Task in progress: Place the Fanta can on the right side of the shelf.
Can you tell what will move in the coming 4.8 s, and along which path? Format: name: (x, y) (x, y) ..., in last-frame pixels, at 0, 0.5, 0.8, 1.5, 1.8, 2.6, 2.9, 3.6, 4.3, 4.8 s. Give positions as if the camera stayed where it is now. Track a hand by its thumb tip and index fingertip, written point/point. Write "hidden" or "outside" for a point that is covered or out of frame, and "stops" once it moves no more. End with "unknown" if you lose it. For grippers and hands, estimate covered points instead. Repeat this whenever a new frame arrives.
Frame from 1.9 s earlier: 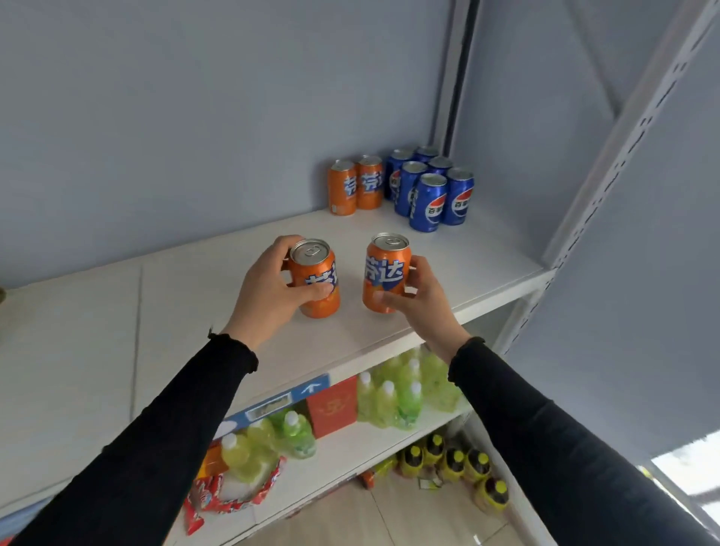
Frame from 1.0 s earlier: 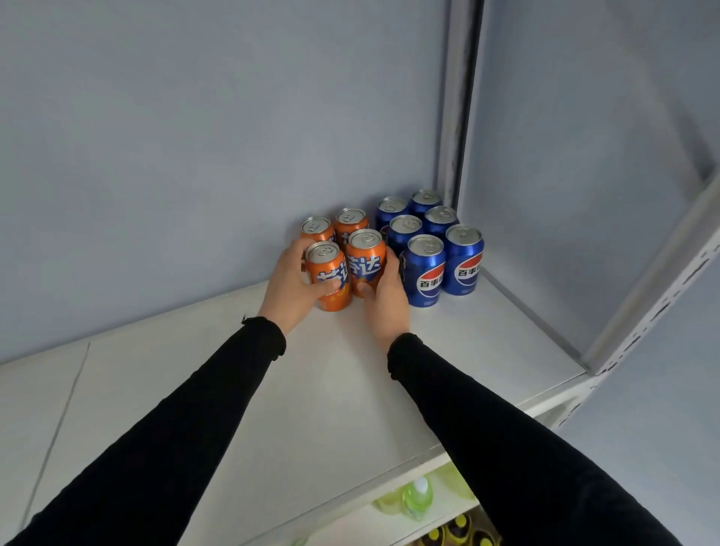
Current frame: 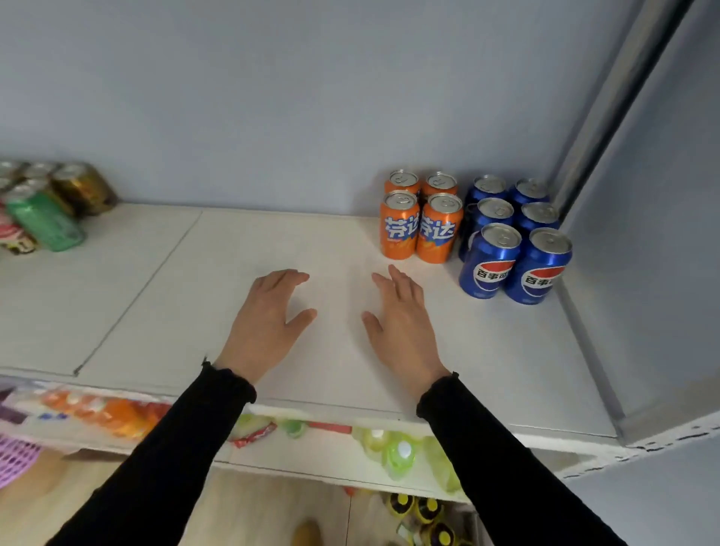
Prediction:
orange Fanta can: hidden outside outside outside outside outside outside outside outside (112, 336)
orange Fanta can: hidden outside outside outside outside outside outside outside outside (109, 273)
left hand: (310, 310)/(306, 277) (65, 371)/(56, 335) outside outside outside outside outside outside outside (91, 269)/(131, 235)
right hand: (369, 313)/(378, 275) (112, 359)/(125, 314) outside outside outside outside outside outside outside (105, 346)/(160, 331)

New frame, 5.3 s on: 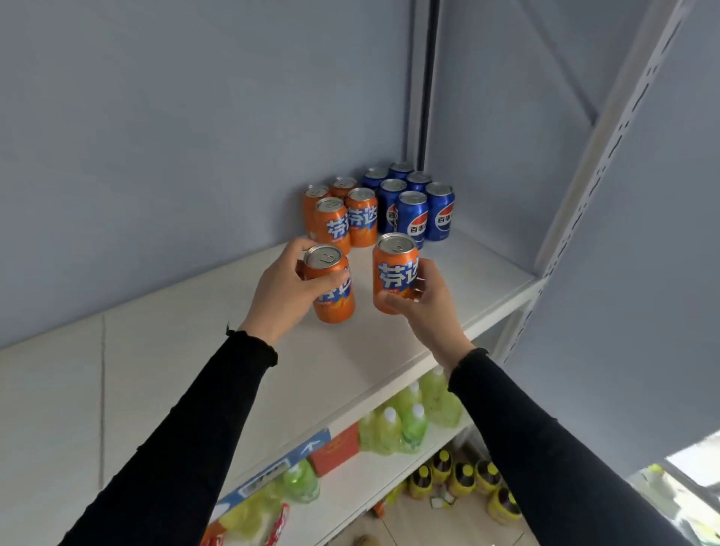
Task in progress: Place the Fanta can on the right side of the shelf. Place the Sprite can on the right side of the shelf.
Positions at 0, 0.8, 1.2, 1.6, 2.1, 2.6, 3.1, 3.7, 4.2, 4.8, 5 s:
orange Fanta can: (395, 274) (385, 230) (387, 226) (382, 230) stops
orange Fanta can: (330, 284) (349, 245) stops
green Sprite can: outside outside outside outside outside outside outside outside outside (222, 298) (274, 263)
green Sprite can: outside outside outside outside outside outside outside outside outside (109, 323) (212, 278)
left hand: (347, 273)/(326, 252) (364, 257)/(340, 215) (365, 266)/(329, 231) (260, 354)/(237, 335) outside outside outside outside outside (146, 324)/(120, 295) (235, 280)/(213, 255)
right hand: (377, 294)/(402, 262) (381, 253)/(401, 240) (387, 259)/(396, 249) (303, 331)/(296, 311) outside outside outside outside outside (220, 326)/(242, 291) (267, 287)/(285, 254)

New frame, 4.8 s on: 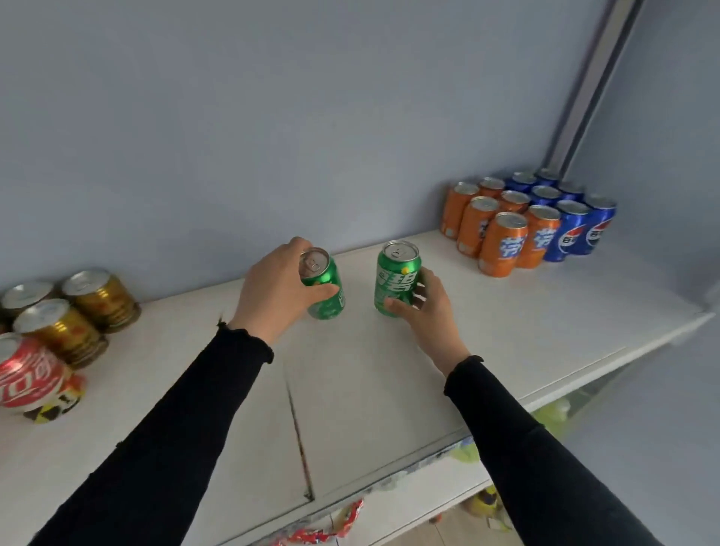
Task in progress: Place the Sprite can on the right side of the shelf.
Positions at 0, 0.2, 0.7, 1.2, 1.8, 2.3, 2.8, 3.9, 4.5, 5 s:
green Sprite can: (397, 278) (431, 253) (428, 223) (427, 217) stops
green Sprite can: (322, 284) (384, 260) (393, 232) (399, 224) stops
green Sprite can: outside outside outside outside outside outside outside outside outside (279, 352)
green Sprite can: outside outside outside outside outside outside outside outside outside (388, 379)
left hand: (338, 290)/(317, 260) (399, 263)/(379, 237) (406, 254)/(383, 230) (412, 247)/(390, 227) (303, 362)/(285, 338) outside outside outside outside (296, 364)/(272, 313)
right hand: (385, 303)/(404, 275) (418, 275)/(433, 246) (416, 249)/(435, 224) (418, 245)/(437, 215) (332, 341)/(336, 303) outside outside outside outside (378, 353)/(411, 329)

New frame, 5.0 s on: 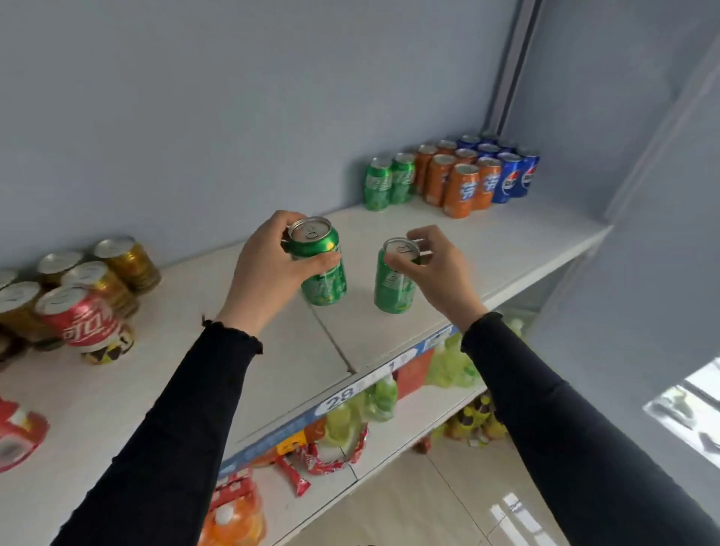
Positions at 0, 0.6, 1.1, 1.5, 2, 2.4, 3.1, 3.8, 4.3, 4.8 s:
green Sprite can: (317, 261) (395, 221) (396, 194) (395, 192) (392, 186) stops
green Sprite can: (397, 276) (440, 205) (422, 189) (417, 186) stops
left hand: (338, 258)/(312, 228) (412, 219)/(393, 200) (413, 192)/(397, 175) (412, 191)/(391, 170) (406, 208)/(375, 186) (344, 268)/(326, 255) outside outside outside outside
right hand: (389, 255)/(408, 239) (433, 200)/(448, 184) (412, 203)/(426, 185) (410, 208)/(423, 184) (424, 225)/(434, 198) (367, 266)/(358, 245) (103, 396)/(87, 367) outside outside outside

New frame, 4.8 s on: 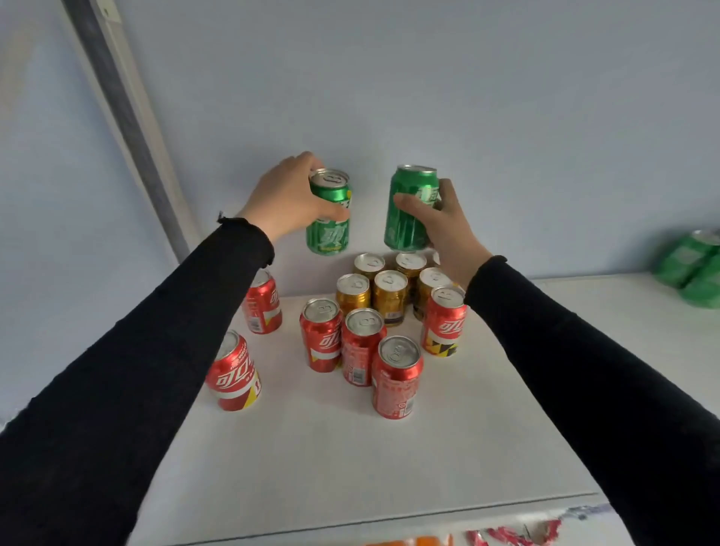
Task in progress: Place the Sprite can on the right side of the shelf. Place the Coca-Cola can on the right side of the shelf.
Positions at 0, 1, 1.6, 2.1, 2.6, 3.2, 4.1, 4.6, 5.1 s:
green Sprite can: (328, 212) outside outside outside outside outside stops
green Sprite can: (411, 208) outside outside outside outside stops
red Coca-Cola can: (396, 377) (396, 377) (396, 377) (396, 377) (396, 377) (396, 377) (396, 377) (406, 371) (423, 354)
red Coca-Cola can: (443, 322) (443, 322) (443, 322) (443, 322) (443, 322) (443, 322) (443, 322) (436, 315) (489, 319)
left hand: (349, 216)/(325, 182) outside outside outside outside outside/(702, 331) (458, 411)/(419, 393) (431, 377)/(382, 357) (461, 370)/(407, 340)
right hand: (397, 202)/(415, 190) outside outside outside outside outside (513, 371)/(509, 338) (427, 344)/(440, 304) (477, 347)/(489, 315)

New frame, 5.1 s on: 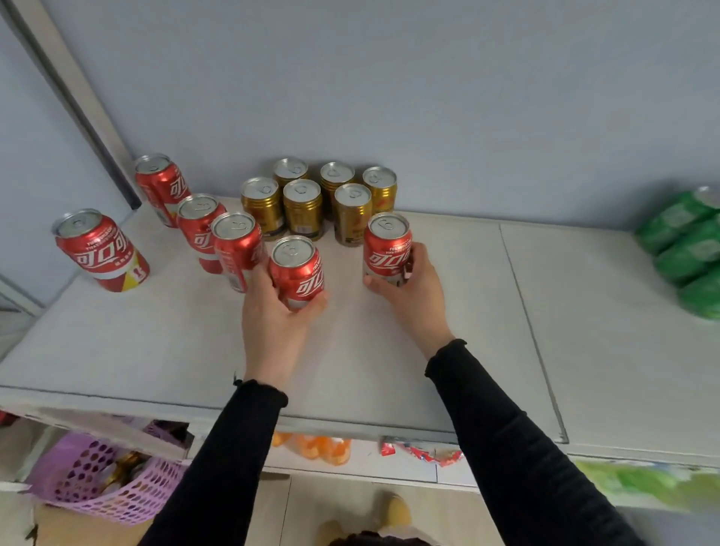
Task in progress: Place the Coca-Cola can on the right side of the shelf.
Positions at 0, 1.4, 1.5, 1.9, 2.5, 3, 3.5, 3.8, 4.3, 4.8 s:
red Coca-Cola can: (297, 272) (588, 205) stops
red Coca-Cola can: (387, 249) (632, 210) stops
red Coca-Cola can: (238, 250) (238, 250) (238, 250) (238, 250) (238, 250) (236, 262) (301, 265) (429, 263) (656, 254) (644, 240)
red Coca-Cola can: (204, 231) (204, 231) (204, 231) (204, 231) (204, 231) (204, 231) (224, 235) (357, 232) (611, 247) (622, 236)
left hand: (330, 294)/(282, 255) (606, 232)/(580, 195) (606, 234)/(578, 197) (545, 247)/(536, 227) (251, 270)/(244, 252) (184, 263)/(160, 232) (251, 244)/(219, 205) (378, 250)/(351, 192) (624, 267)/(604, 213) (631, 258)/(608, 208)
right hand: (364, 276)/(394, 246) (606, 230)/(643, 210) (612, 231)/(653, 211) (584, 248)/(607, 219) (295, 280)/(300, 247) (219, 292)/(246, 243) (279, 294)/(312, 259) (405, 289)/(437, 262) (623, 277)/(664, 262) (621, 266)/(661, 242)

